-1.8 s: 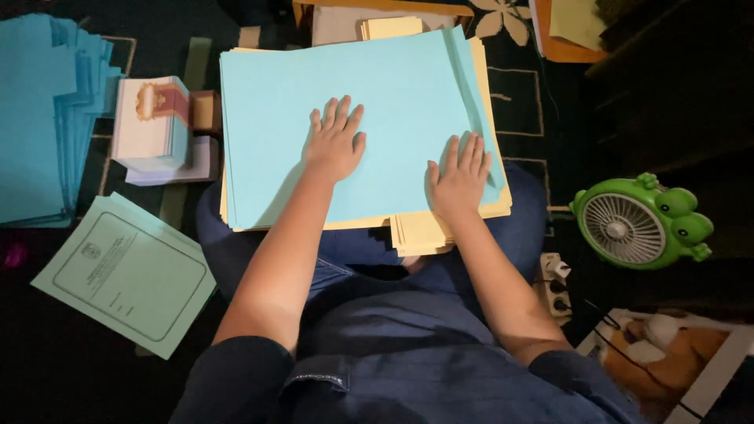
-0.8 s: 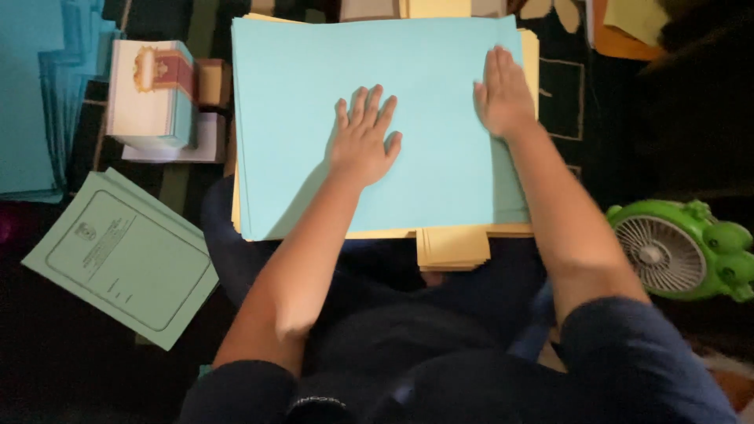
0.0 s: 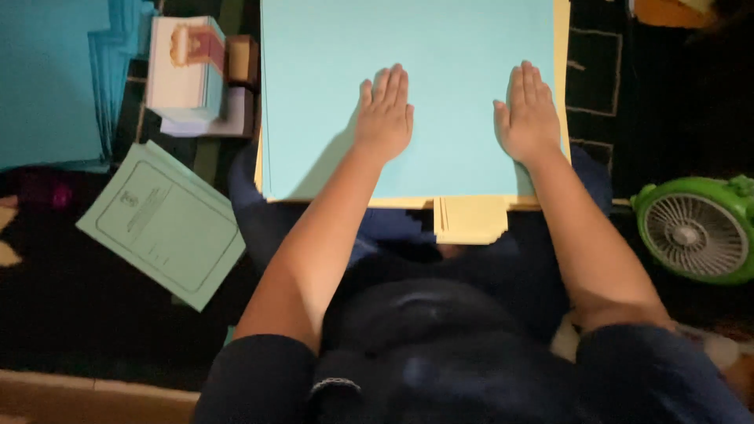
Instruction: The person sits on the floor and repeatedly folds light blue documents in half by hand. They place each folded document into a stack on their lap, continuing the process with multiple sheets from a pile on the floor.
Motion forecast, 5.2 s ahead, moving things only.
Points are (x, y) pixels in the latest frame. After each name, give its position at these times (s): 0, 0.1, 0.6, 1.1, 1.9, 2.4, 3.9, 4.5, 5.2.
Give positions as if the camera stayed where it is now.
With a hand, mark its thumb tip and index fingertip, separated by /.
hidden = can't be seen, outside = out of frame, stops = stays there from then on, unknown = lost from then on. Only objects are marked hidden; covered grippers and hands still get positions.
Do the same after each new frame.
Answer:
light blue printed folder: (408, 88) (405, 95) (407, 96) (412, 104) (401, 94) (401, 94) hidden hidden hidden
light blue printed folder: (163, 226) (163, 226) (163, 226) (163, 226) (172, 226) (177, 233) (417, 112) (411, 110) (409, 111)
left hand: (411, 106)/(403, 72) (411, 70)/(400, 39) (424, 59)/(419, 25) (361, 235)/(372, 228) (189, 278)/(161, 287) (166, 288)/(152, 287) (423, 164)/(413, 127) (423, 167)/(415, 125) (426, 171)/(415, 124)
right hand: (500, 101)/(519, 69) (499, 97)/(517, 66) (501, 79)/(525, 51) (398, 212)/(409, 163) (236, 247)/(228, 207) (219, 250)/(230, 230) (549, 163)/(559, 143) (546, 169)/(557, 148) (542, 164)/(561, 149)

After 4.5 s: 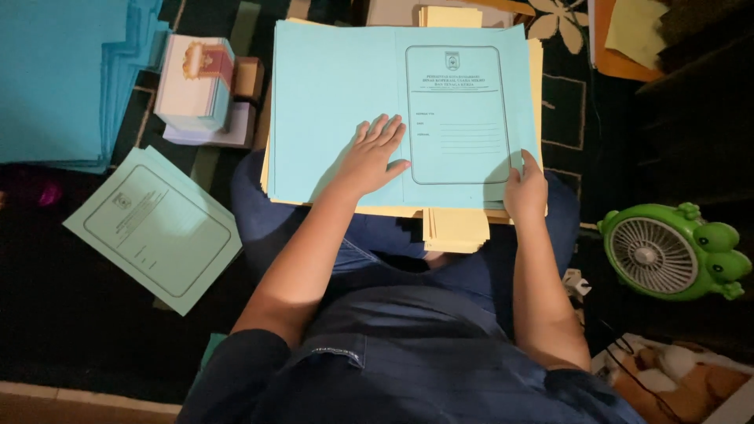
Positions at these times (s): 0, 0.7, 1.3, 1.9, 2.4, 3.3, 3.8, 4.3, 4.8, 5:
left hand: (410, 164)/(404, 128) (412, 168)/(404, 127) (397, 152)/(402, 128) (406, 116)/(414, 102) (403, 121)/(402, 96) (404, 116)/(392, 94) (424, 127)/(415, 100) (422, 126)/(401, 96) (421, 124)/(397, 93) (420, 123)/(397, 92)
right hand: (516, 172)/(526, 155) (512, 168)/(528, 157) (400, 159)/(407, 131) (388, 175)/(389, 139) (444, 166)/(465, 141) (517, 197)/(530, 176) (530, 172)/(533, 156) (481, 125)/(504, 105) (483, 62)/(501, 38) (480, 60)/(500, 37)

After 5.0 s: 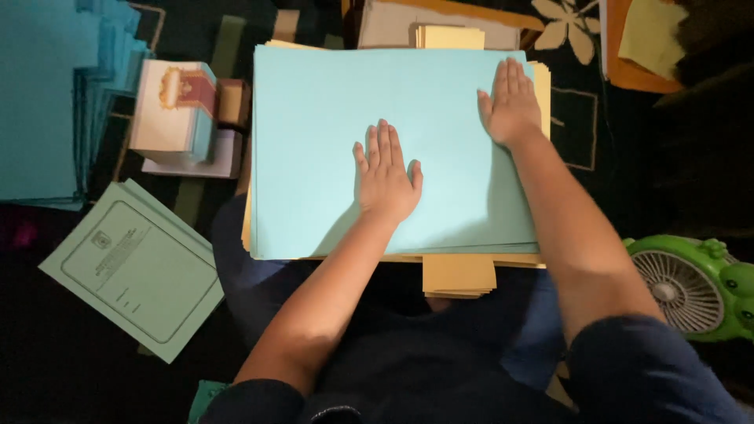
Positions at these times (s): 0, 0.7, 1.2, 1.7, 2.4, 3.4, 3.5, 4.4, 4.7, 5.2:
light blue printed folder: (392, 151) (400, 145) (399, 149) (399, 160) (390, 152) (388, 170) stops
light blue printed folder: (133, 271) (133, 271) (133, 271) (133, 271) (133, 271) (133, 271) (139, 274) (149, 261) (23, 269) (398, 146)
left hand: (416, 163)/(390, 128) (425, 111)/(402, 79) (423, 143)/(410, 108) (411, 213)/(400, 178) (398, 91)/(389, 60) (142, 297)/(135, 288) (136, 311)/(117, 314) (136, 333)/(118, 336) outside (316, 247)/(307, 209)
right hand: (482, 90)/(504, 63) (479, 169)/(510, 141) (484, 165)/(510, 138) (424, 217)/(451, 176) (459, 91)/(492, 60) (307, 216)/(320, 186) (251, 242)/(263, 209) (206, 296)/(221, 257) (142, 295)/(153, 275) (460, 225)/(467, 217)

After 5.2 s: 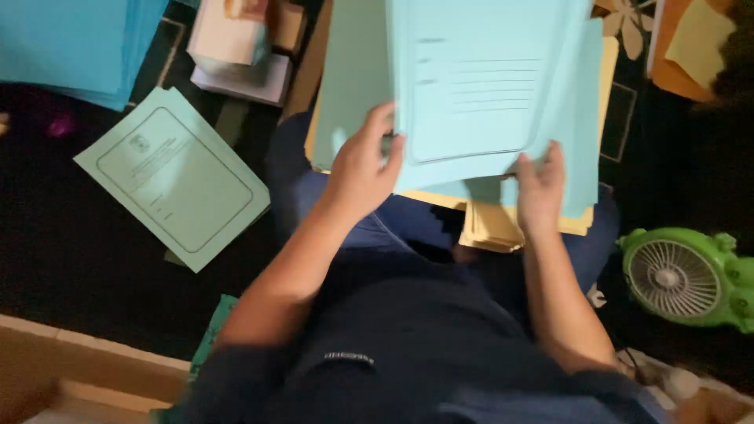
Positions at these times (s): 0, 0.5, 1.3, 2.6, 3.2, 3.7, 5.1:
light blue printed folder: (477, 71) (463, 100) (466, 100) (456, 97) (460, 101) (462, 103) (448, 99)
left hand: (404, 139)/(397, 104) (460, 153)/(461, 118) (464, 164)/(467, 120) (459, 122)/(460, 96) (470, 96)/(476, 73) (473, 104)/(477, 79) (472, 108)/(469, 73)
right hand: (523, 155)/(532, 148) (568, 184)/(565, 180) (572, 186)/(589, 171) (456, 156)/(459, 129) (432, 169)/(450, 126) (494, 152)/(520, 127) (543, 145)/(567, 114)

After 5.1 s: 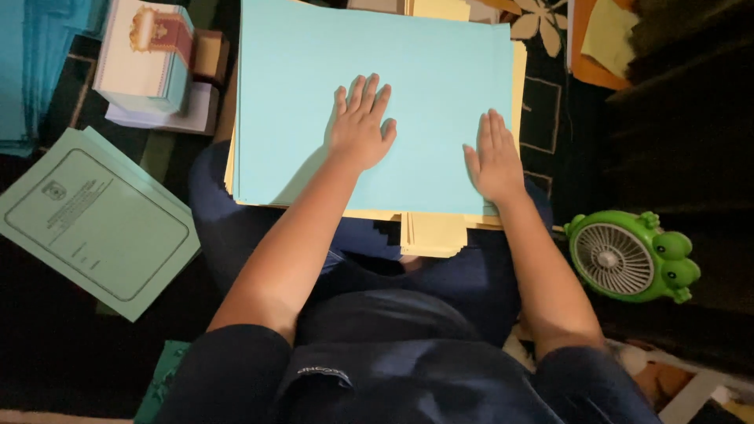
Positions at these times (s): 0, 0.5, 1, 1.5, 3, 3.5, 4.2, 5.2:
light blue printed folder: (375, 112) (373, 114) (384, 115) (382, 107) (390, 109) (390, 109) (390, 109) hidden
light blue printed folder: (94, 224) (94, 224) (94, 224) (94, 224) (106, 218) (121, 211) (2, 160) (393, 121)
left hand: (393, 120)/(386, 86) (386, 117)/(381, 84) (387, 118)/(384, 88) (408, 34)/outside (137, 273)/(91, 289) (131, 276)/(88, 288) outside (408, 179)/(398, 133)
right hand: (468, 149)/(486, 117) (467, 60)/(484, 36) (463, 120)/(478, 92) (465, 119)/(478, 92) (116, 274)/(78, 231) (205, 249)/(199, 219) (184, 205)/(171, 184) (506, 184)/(517, 164)

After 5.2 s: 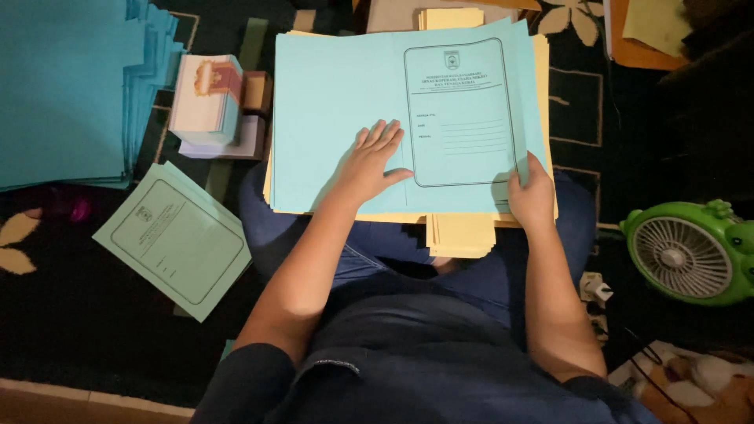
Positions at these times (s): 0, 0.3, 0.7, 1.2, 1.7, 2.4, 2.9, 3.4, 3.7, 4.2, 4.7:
light blue printed folder: (403, 124) (400, 122) (396, 123) (394, 126) (390, 129) (382, 119) (403, 112) (415, 119) (412, 117) (397, 121) (389, 110)
left hand: (412, 173)/(402, 132) (410, 177)/(404, 136) (409, 180)/(402, 137) (410, 186)/(402, 142) (409, 186)/(401, 142) (399, 163)/(400, 138) (430, 157)/(454, 116) (407, 117)/(404, 92) (411, 116)/(403, 92) (410, 121)/(401, 93) (405, 115)/(392, 87)
right hand: (515, 172)/(526, 151) (515, 175)/(532, 155) (516, 173)/(534, 156) (514, 173)/(530, 158) (508, 168)/(526, 159) (440, 138)/(426, 132) (386, 182)/(389, 141) (420, 169)/(430, 137) (482, 163)/(499, 137) (489, 134)/(505, 111) (483, 70)/(497, 46)

